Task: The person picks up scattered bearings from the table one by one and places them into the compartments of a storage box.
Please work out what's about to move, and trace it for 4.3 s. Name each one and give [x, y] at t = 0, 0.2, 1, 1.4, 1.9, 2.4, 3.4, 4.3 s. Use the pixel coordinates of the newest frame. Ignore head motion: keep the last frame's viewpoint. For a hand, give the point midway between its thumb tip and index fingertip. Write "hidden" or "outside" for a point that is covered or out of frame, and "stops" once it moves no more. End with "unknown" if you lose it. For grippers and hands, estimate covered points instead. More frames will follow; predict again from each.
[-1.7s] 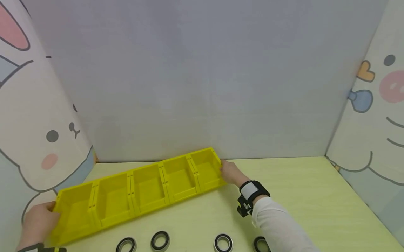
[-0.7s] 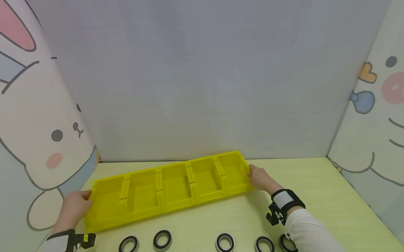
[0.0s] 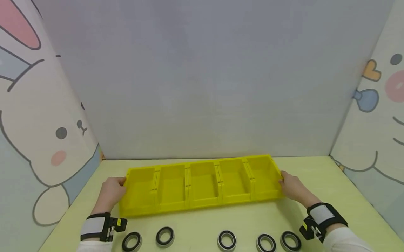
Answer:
yellow five-compartment storage box: [203, 185] [209, 185] [224, 186] stops
black and silver bearing: [290, 241] [290, 241] [290, 241] [290, 241] [290, 241] [289, 228] [288, 200] [280, 166]
left hand: [129, 177] [135, 175] [149, 172] [149, 172] [148, 172] [148, 172] [149, 173] [149, 176]
right hand: [267, 171] [273, 173] [288, 177] [272, 181] [261, 229] unknown

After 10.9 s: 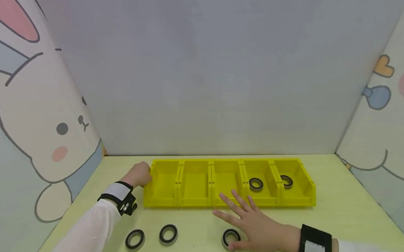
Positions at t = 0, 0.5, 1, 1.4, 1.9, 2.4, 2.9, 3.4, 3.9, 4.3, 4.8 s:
black and silver bearing: [231, 239] [231, 239] [230, 242] [228, 240] [228, 211] [226, 173] [223, 179] [223, 182] stops
right hand: [216, 215] [217, 232] [215, 231] [216, 233] [217, 207] [216, 173] [215, 179] [215, 181] [208, 171] [177, 199] [158, 236]

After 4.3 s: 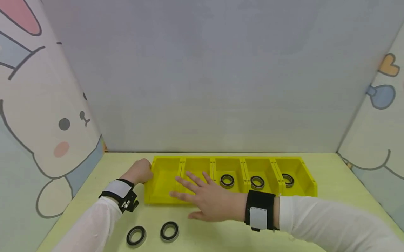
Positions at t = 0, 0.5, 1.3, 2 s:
right hand: [178, 196] [160, 233] [162, 234] [168, 226]

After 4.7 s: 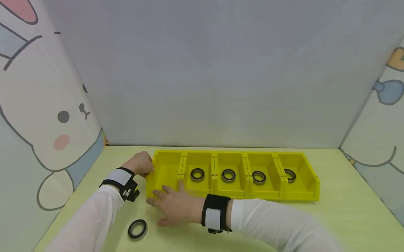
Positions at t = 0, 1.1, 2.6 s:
right hand: [152, 205] [136, 230] unknown

